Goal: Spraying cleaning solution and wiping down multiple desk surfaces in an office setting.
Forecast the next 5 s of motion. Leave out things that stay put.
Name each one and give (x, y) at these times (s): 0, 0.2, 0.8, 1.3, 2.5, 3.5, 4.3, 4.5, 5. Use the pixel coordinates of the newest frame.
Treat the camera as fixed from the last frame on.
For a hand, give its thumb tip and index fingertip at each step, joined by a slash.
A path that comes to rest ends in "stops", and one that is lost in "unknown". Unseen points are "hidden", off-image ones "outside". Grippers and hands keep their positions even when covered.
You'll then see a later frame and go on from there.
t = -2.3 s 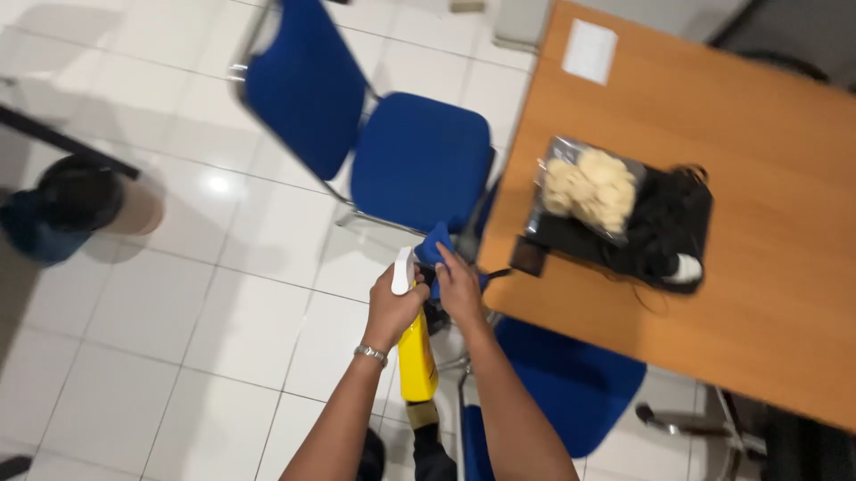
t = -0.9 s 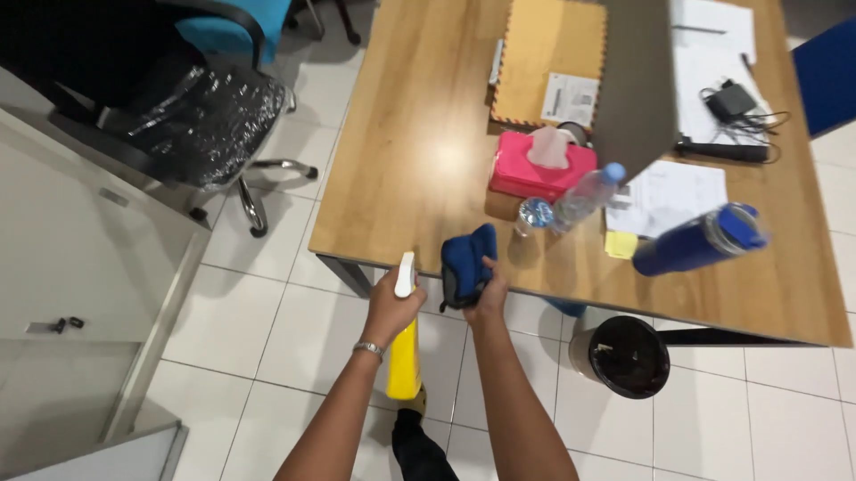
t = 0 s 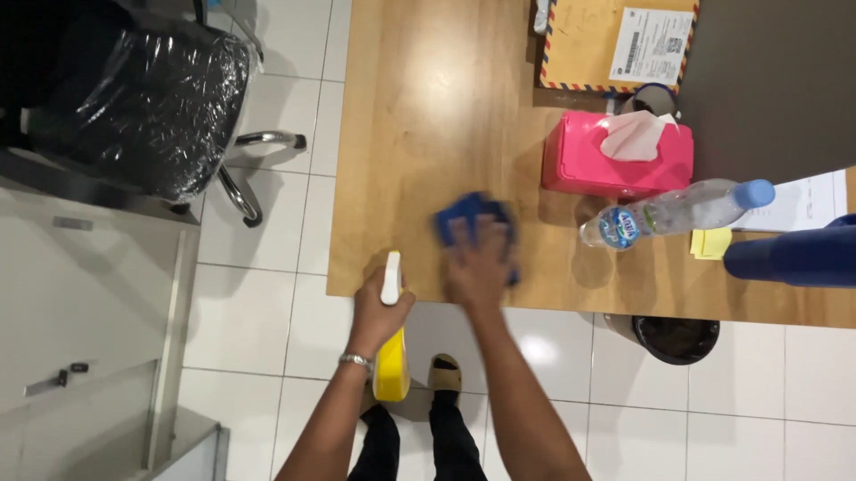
yellow spray bottle with white nozzle: (391, 337) (393, 339) (477, 340) (398, 314) (322, 224) (351, 183) (383, 175) (372, 161) (335, 148)
blue cleaning cloth: (476, 237) (464, 241) (544, 263) (500, 216) (466, 156) (425, 154) (505, 145) (435, 126) (404, 124)
left hand: (407, 295)/(402, 285) (412, 298)/(408, 287) (503, 300)/(496, 286) (416, 274)/(411, 263) (347, 186)/(351, 177) (387, 148)/(392, 140) (421, 143)/(424, 136) (408, 128)/(410, 122) (368, 117)/(373, 111)
right hand: (445, 257)/(449, 227) (434, 256)/(444, 224) (515, 277)/(527, 248) (472, 220)/(485, 197) (438, 157)/(456, 137) (394, 174)/(400, 147) (477, 140)/(496, 128) (406, 136)/(415, 117) (373, 142)/(377, 127)

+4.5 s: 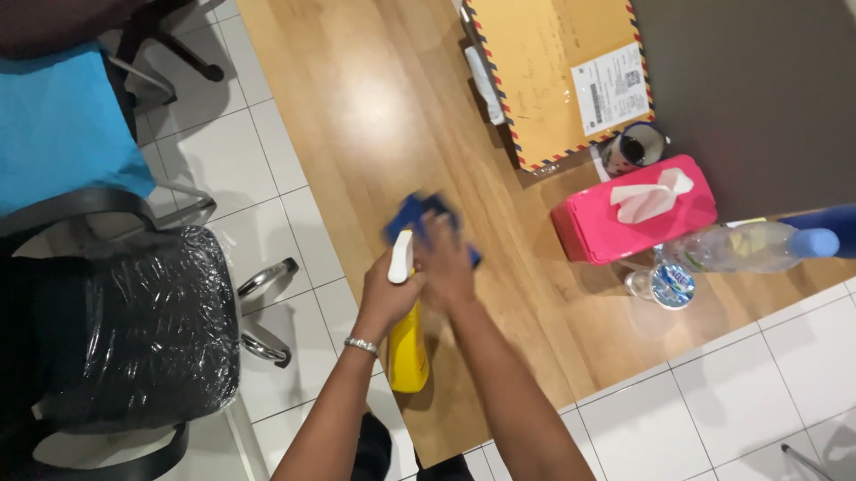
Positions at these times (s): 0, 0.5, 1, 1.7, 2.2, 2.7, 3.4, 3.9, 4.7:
yellow spray bottle with white nozzle: (405, 322) (366, 329) (356, 387) (313, 367) (286, 260) (300, 183) (286, 162) (311, 197) (350, 222)
blue cleaning cloth: (431, 232) (401, 244) (433, 324) (389, 267) (351, 172) (392, 83) (400, 109) (457, 148) (405, 166)
left hand: (424, 276)/(418, 261) (382, 285)/(379, 270) (380, 346)/(382, 323) (335, 324)/(338, 304) (294, 214)/(295, 198) (319, 138)/(322, 132) (301, 121)/(306, 116) (330, 154)/(334, 148) (374, 183)/(375, 172)
right hand: (410, 257)/(407, 232) (382, 277)/(376, 258) (403, 349)/(406, 314) (360, 291)/(366, 253) (324, 192)/(328, 161) (372, 87)/(383, 68) (376, 127)/(382, 97) (429, 155)/(441, 131) (379, 190)/(377, 160)

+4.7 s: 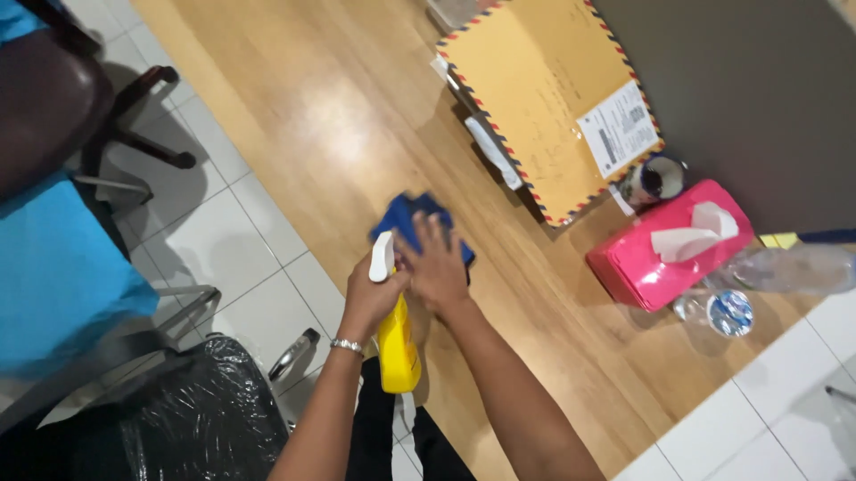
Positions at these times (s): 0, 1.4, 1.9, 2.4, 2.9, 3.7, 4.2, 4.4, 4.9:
yellow spray bottle with white nozzle: (393, 322) (322, 337) (251, 252) (237, 177) (204, 141) (155, 66) (94, 12) (97, 0) outside
blue cleaning cloth: (421, 234) (350, 232) (322, 118) (341, 84) (338, 54) (275, 10) outside outside outside
left hand: (409, 278)/(403, 262) (322, 290)/(318, 270) (248, 207)/(251, 193) (247, 130)/(252, 124) (203, 97)/(212, 95) (162, 20)/(174, 22) outside outside outside
right hand: (401, 265)/(392, 234) (336, 261)/(325, 230) (298, 136)/(305, 109) (316, 90)/(329, 71) (310, 65)/(324, 42) (251, 21)/outside (192, 8)/outside (187, 6)/outside outside

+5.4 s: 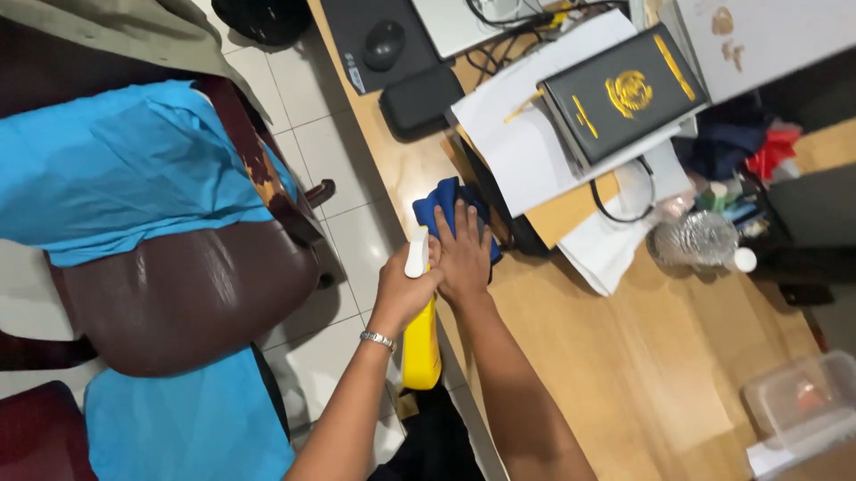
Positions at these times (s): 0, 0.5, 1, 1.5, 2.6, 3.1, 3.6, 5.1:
yellow spray bottle with white nozzle: (419, 319) (504, 392) (612, 421) (600, 399) (557, 408) (632, 408) (582, 414) (428, 408)
blue cleaning cloth: (456, 223) (610, 309) (675, 355) (649, 296) (594, 318) (695, 309) (667, 340) (577, 352)
left hand: (437, 275)/(436, 262) (529, 352)/(523, 332) (653, 388)/(647, 372) (633, 366)/(624, 347) (585, 364)/(578, 346) (667, 376)/(661, 363) (617, 384)/(608, 360) (460, 382)/(463, 357)
right hand: (431, 238)/(437, 207) (581, 310)/(600, 286) (648, 355)/(667, 333) (619, 297)/(638, 274) (568, 338)/(568, 306) (665, 300)/(694, 286) (636, 338)/(659, 317) (544, 341)/(571, 324)

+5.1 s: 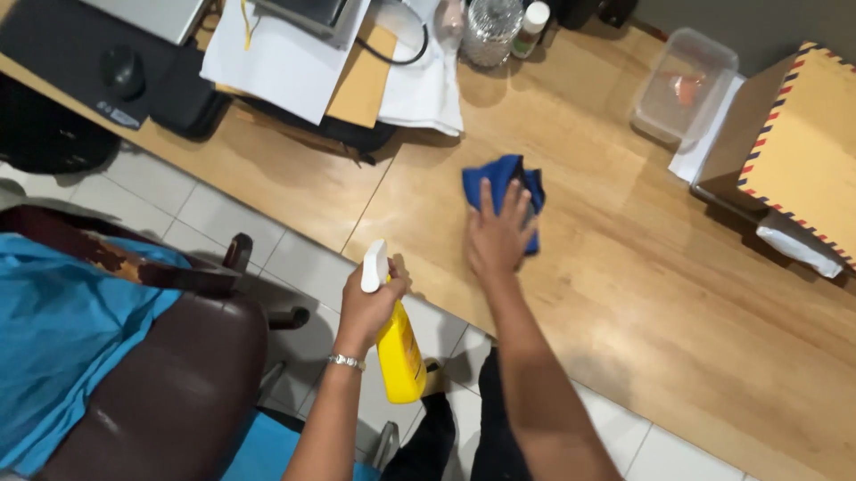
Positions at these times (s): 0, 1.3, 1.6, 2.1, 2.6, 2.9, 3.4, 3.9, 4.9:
yellow spray bottle with white nozzle: (393, 331) (612, 362) (595, 339) (577, 327) (529, 319) (513, 329) (492, 363) (515, 389) (691, 372)
blue cleaning cloth: (504, 200) (708, 332) (606, 266) (678, 263) (632, 235) (621, 268) (585, 295) (606, 334) (718, 291)
left hand: (401, 290)/(396, 270) (658, 337)/(649, 319) (635, 308)/(629, 290) (614, 293)/(607, 275) (555, 280)/(551, 265) (539, 292)/(537, 276) (515, 323)/(510, 303) (553, 358)/(548, 337) (731, 345)/(717, 329)
right hand: (473, 213)/(484, 183) (680, 321)/(708, 308) (577, 286)/(577, 262) (648, 251)/(675, 234) (598, 237)/(620, 210) (592, 283)/(602, 250) (559, 310)/(566, 277) (572, 343)/(588, 314) (690, 301)/(702, 268)

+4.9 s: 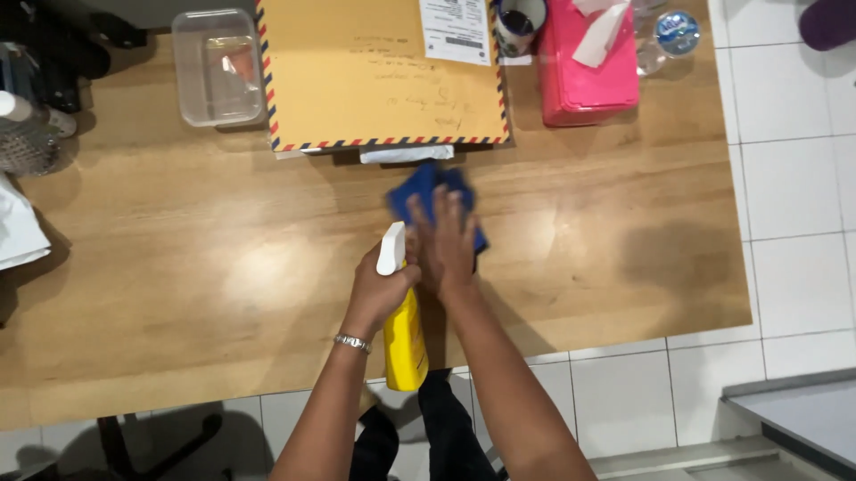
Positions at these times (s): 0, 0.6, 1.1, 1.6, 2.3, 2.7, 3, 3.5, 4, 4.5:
yellow spray bottle with white nozzle: (401, 317) (345, 320) (312, 340) (395, 348) (512, 267) (484, 271) (473, 283) (552, 292) (595, 241) (590, 235)
blue cleaning cloth: (436, 207) (363, 219) (373, 240) (529, 244) (582, 192) (562, 179) (478, 201) (633, 232) (641, 158) (609, 138)
left hand: (415, 273)/(414, 258) (356, 275)/(359, 257) (322, 289)/(323, 274) (419, 301)/(419, 281) (531, 222)/(520, 208) (492, 224)/(482, 210) (486, 236)/(475, 222) (585, 244)/(572, 227) (620, 197)/(603, 186) (608, 191)/(590, 180)
right hand: (422, 231)/(409, 197) (356, 249)/(340, 219) (362, 273)/(342, 239) (504, 261)/(510, 227) (554, 203)/(565, 173) (540, 197)/(543, 163) (459, 235)/(452, 216) (604, 243)/(616, 213) (609, 172)/(624, 140) (575, 159)/(582, 122)

